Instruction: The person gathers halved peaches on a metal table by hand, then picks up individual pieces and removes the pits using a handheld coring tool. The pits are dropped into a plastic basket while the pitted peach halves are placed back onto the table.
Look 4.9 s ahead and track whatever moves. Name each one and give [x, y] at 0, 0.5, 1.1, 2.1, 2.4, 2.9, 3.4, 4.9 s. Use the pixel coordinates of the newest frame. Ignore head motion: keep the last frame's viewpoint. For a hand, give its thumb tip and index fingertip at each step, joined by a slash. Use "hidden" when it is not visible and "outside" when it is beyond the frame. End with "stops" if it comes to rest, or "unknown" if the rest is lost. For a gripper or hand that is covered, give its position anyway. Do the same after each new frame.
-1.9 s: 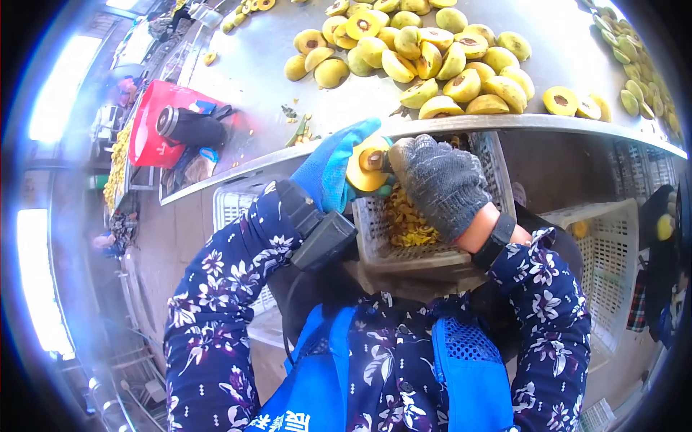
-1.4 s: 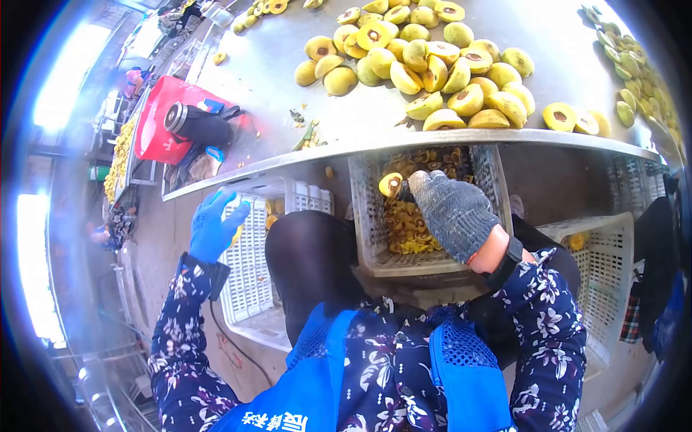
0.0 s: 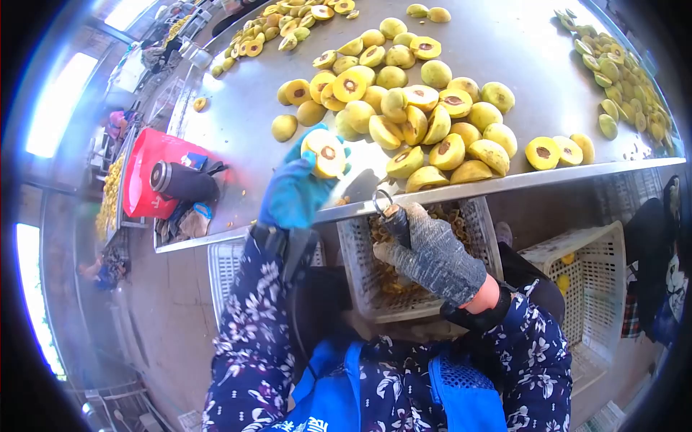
black-handled coring tool: [394, 219] [388, 219] [378, 229] [380, 258] [380, 259] [381, 266] [381, 296] [396, 264]
yellow peach half: [323, 153] [360, 203] [363, 212] [360, 226] [358, 225] [358, 229] [359, 250] hidden
left hand: [307, 151]/[322, 130] [336, 178]/[363, 164] [342, 190]/[360, 171] [356, 213]/[380, 195] [359, 212]/[381, 196] [369, 222]/[386, 206] [377, 269]/[398, 241] [330, 165]/[325, 113]
right hand: [376, 247]/[390, 220] [381, 236]/[388, 216] [367, 251]/[376, 224] [364, 287]/[362, 256] [363, 286]/[364, 258] [364, 289]/[371, 273] [364, 326]/[365, 317] [414, 265]/[414, 262]

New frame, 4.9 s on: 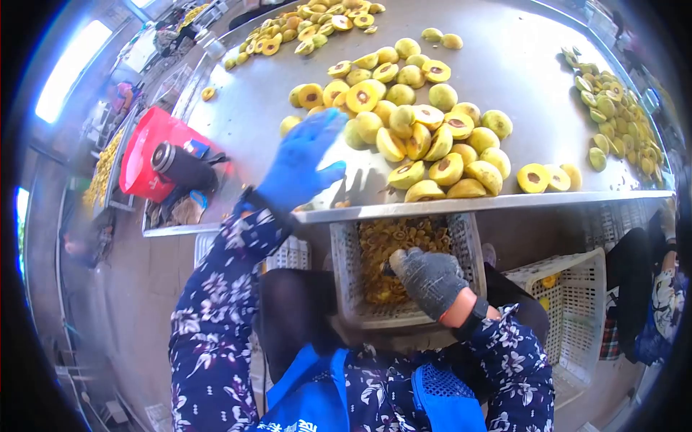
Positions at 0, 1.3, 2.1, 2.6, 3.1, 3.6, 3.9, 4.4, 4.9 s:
black-handled coring tool: [389, 269] [383, 226] [386, 253] [389, 259] [392, 274] [382, 258] [387, 230] [383, 220] [376, 225]
yellow peach half: [390, 145] [372, 207] [382, 229] [384, 229] hidden hidden hidden hidden hidden
greenish peach half: [356, 134] [356, 134] [356, 134] [356, 134] [356, 134] [346, 173] [342, 182] [368, 205] [366, 209]
left hand: [339, 168]/[342, 118] [344, 178]/[380, 176] [383, 196]/[404, 214] [369, 184]/[406, 200] [247, 220]/[237, 200] [349, 188]/[349, 152] [319, 160]/[349, 155] [353, 178]/[377, 170] [357, 191]/[374, 177]
right hand: [406, 270]/[406, 269] [375, 240]/[383, 227] [374, 275]/[378, 244] [381, 294]/[372, 286] [411, 276]/[410, 273] [382, 274]/[385, 256] [371, 257]/[383, 226] [379, 238]/[387, 218] [370, 243]/[380, 226]

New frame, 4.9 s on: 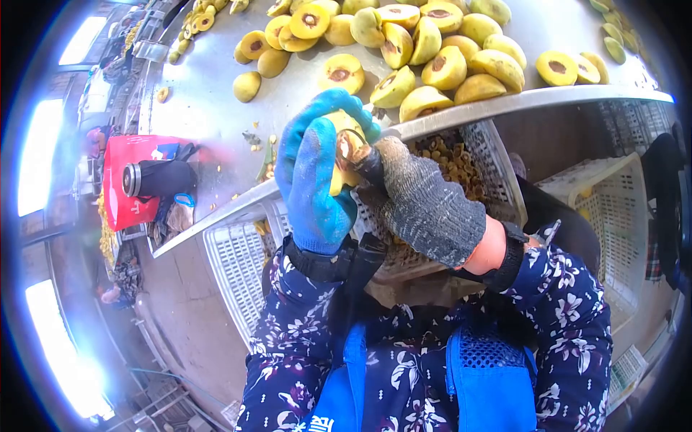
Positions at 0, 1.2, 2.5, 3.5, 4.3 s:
black-handled coring tool: [369, 165] [364, 181] [378, 208] [380, 219] [387, 239]
greenish peach half: [344, 149] [343, 165] [336, 172] [339, 179] [349, 190]
left hand: [317, 128]/[339, 101] [308, 144]/[332, 112] [335, 164]/[350, 125] [362, 171]/[354, 135] [383, 192]/[385, 159]
right hand: [366, 192]/[374, 164] [359, 213]/[361, 175] [366, 245]/[362, 211] [360, 263]/[362, 242] [364, 273]/[369, 247]

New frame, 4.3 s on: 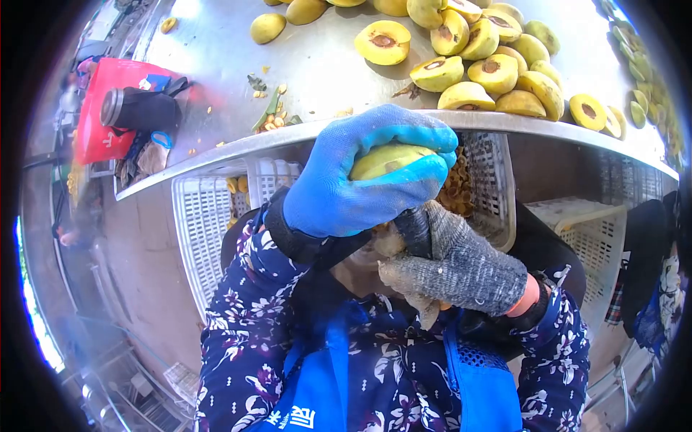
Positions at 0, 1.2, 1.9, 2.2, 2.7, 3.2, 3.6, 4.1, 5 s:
black-handled coring tool: [413, 229] [421, 281] [419, 220] [419, 196] [425, 187] [436, 170] [458, 101] [416, 133] [399, 160]
greenish peach half: [391, 163] [388, 190] [413, 158] [414, 166] hidden hidden hidden hidden hidden
yellow peach half: [383, 42] [383, 42] [383, 42] [383, 42] [383, 42] [391, 45] [392, 60] [389, 105] [389, 131]
left hand: [435, 177]/[442, 141] [431, 215]/[468, 170] [457, 150]/[468, 132] [426, 112]/[443, 125] [204, 182]/[187, 166] [389, 44]/[391, 3] [402, 52]/[397, 36] [359, 49]/[389, 43] [367, 80]/[398, 68]
right hand: [383, 263]/[387, 233] [402, 348]/[383, 316] [396, 264]/[399, 227] [428, 216]/[421, 187] [445, 196]/[442, 193] [446, 194]/[442, 172] [426, 137]/[438, 97] [391, 162]/[411, 132] [383, 194]/[396, 153]

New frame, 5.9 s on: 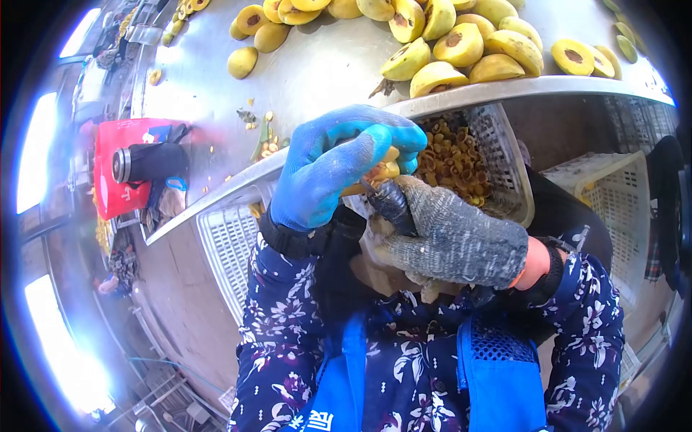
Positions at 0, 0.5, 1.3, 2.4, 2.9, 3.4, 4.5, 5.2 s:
black-handled coring tool: [389, 203] [392, 210] [417, 210] [414, 77] [384, 135] [375, 156] [403, 139] [405, 98]
yellow peach half: [376, 171] [355, 164] hidden hidden hidden hidden hidden hidden
yellow peach half: [405, 59] [405, 59] [410, 61] [370, 124] [346, 126] [352, 143] [337, 152] [336, 159]
left hand: [372, 138]/[406, 131] [304, 100]/[391, 100] [395, 86]/[405, 37] [325, 87]/[386, 68] [283, 95]/[332, 63] [306, 108]/[347, 78] [283, 120]/[331, 84] [358, 154]/[352, 108]
right hand: [377, 246]/[374, 211] [388, 279]/[374, 258] [439, 214]/[435, 206] [380, 119]/[405, 83] [382, 163]/[392, 131] [377, 192]/[384, 152] [374, 178]/[385, 119] [379, 145]/[369, 86]

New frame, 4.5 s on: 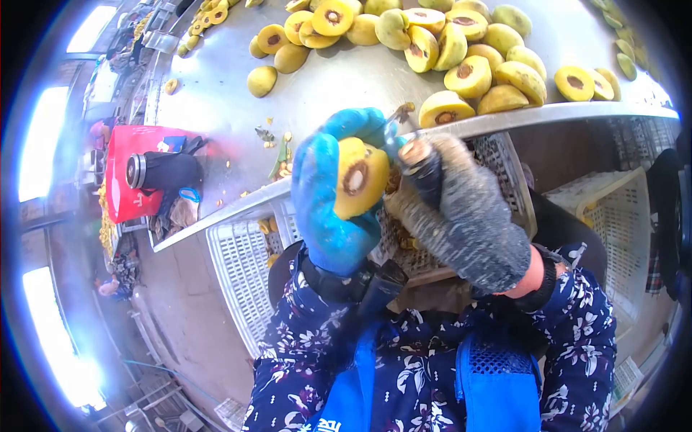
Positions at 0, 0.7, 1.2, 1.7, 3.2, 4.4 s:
black-handled coring tool: [419, 168] [425, 134] [391, 179] [380, 198] [411, 252] [447, 199]
yellow peach half: [358, 177] [357, 190] [343, 167] [357, 179] [392, 210] hidden
yellow peach half: [444, 109] [444, 109] [444, 109] [444, 109] [444, 109] [433, 99]
left hand: [314, 147]/[357, 115] [381, 181]/[378, 140] [292, 132]/[333, 102] [316, 149]/[356, 118] [384, 170]/[433, 164] [427, 103]/[433, 73]
right hand: [393, 203]/[405, 150] [399, 174]/[395, 123] [380, 211]/[384, 156] [367, 229]/[371, 185] [416, 315]/[401, 296] [460, 210]/[452, 194]

